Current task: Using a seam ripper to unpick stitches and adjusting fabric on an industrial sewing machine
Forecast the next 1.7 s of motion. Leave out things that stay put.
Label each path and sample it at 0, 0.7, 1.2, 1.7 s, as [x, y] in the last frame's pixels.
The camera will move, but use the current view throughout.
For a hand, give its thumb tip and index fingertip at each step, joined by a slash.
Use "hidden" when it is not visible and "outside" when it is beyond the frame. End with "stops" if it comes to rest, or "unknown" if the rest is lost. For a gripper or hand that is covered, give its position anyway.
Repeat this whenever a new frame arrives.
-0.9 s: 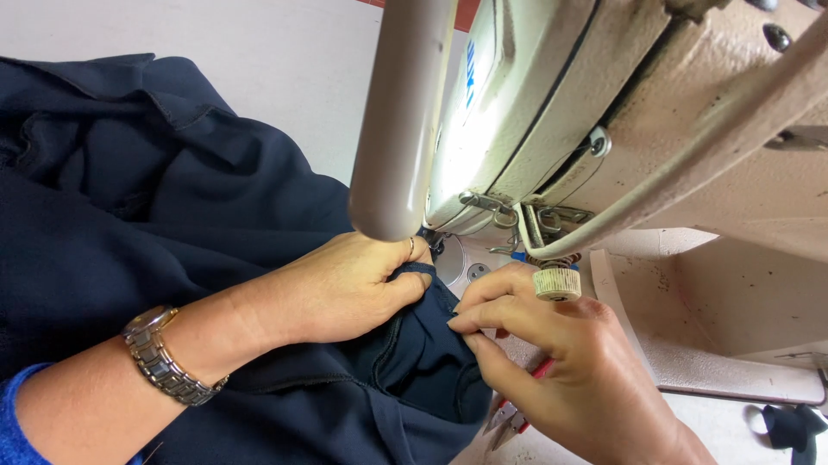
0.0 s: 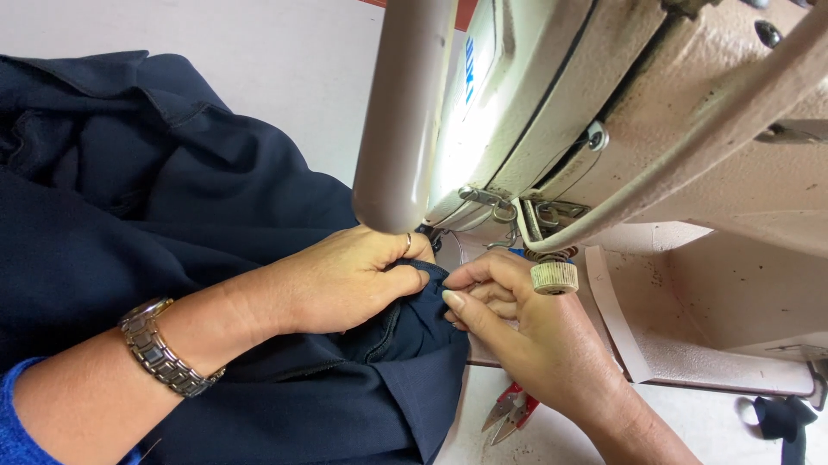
red thread snips: [512, 409] [512, 409] [512, 409] [532, 394]
left hand: [423, 276]/[417, 294] [430, 277]/[421, 291] [427, 275]/[411, 294] [436, 294]/[444, 247]
right hand: [451, 301]/[448, 294] [463, 293]/[466, 302] [463, 287]/[463, 303] [506, 284]/[506, 307]

